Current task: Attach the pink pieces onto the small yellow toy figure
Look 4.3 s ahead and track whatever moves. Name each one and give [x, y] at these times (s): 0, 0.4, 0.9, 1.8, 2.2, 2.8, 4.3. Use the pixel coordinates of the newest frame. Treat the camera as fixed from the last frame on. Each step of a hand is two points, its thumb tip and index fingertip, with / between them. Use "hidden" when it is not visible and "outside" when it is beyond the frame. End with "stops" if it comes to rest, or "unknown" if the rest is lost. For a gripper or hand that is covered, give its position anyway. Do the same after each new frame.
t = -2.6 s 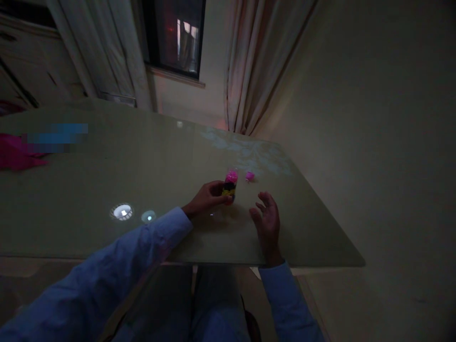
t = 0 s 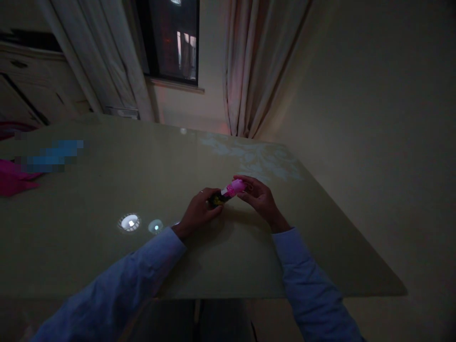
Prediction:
right hand: [237, 194]/[236, 178] [235, 193]/[238, 178] [236, 193]/[239, 173] [237, 192]/[241, 178] [237, 195]/[241, 177] [239, 192]/[243, 172] [240, 194]/[242, 172]

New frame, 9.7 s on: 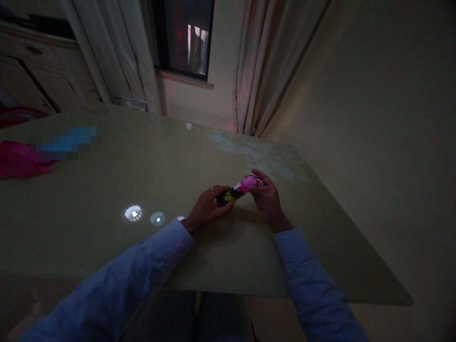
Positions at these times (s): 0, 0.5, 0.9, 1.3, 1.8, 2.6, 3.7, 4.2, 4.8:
left hand: [231, 203]/[231, 190] [231, 202]/[231, 189] [231, 203]/[230, 189] [230, 203]/[228, 190] [231, 201]/[229, 189] [237, 208]/[238, 198] [237, 201]/[233, 190] [238, 206]/[233, 189] [238, 204]/[235, 193]
right hand: [248, 187]/[253, 172] [251, 187]/[253, 170] [248, 187]/[251, 171] [242, 192]/[252, 176] [242, 190]/[253, 177] [251, 190]/[247, 175] [233, 200]/[237, 182] [235, 195]/[239, 188] [238, 193]/[243, 186]

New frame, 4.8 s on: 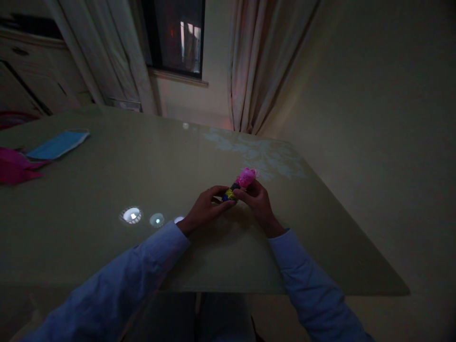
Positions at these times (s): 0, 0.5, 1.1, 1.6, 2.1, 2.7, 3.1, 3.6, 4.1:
black and yellow toy figure with pink top: [232, 192] [240, 191] [261, 193] [280, 197] [288, 197] [291, 199] stops
pink cap piece with loop: [249, 175] [254, 173] [279, 175] [298, 181] [304, 183] [307, 185] stops
left hand: [235, 203]/[232, 192] [234, 202]/[232, 194] [229, 201]/[229, 200] stops
right hand: [234, 192]/[239, 185] [239, 188]/[244, 183] [261, 189]/[267, 184] [280, 192]/[285, 188] [286, 193]/[292, 189] [289, 195]/[295, 192] [288, 197]/[294, 193] [287, 199]/[295, 193] [328, 205]/[320, 217]

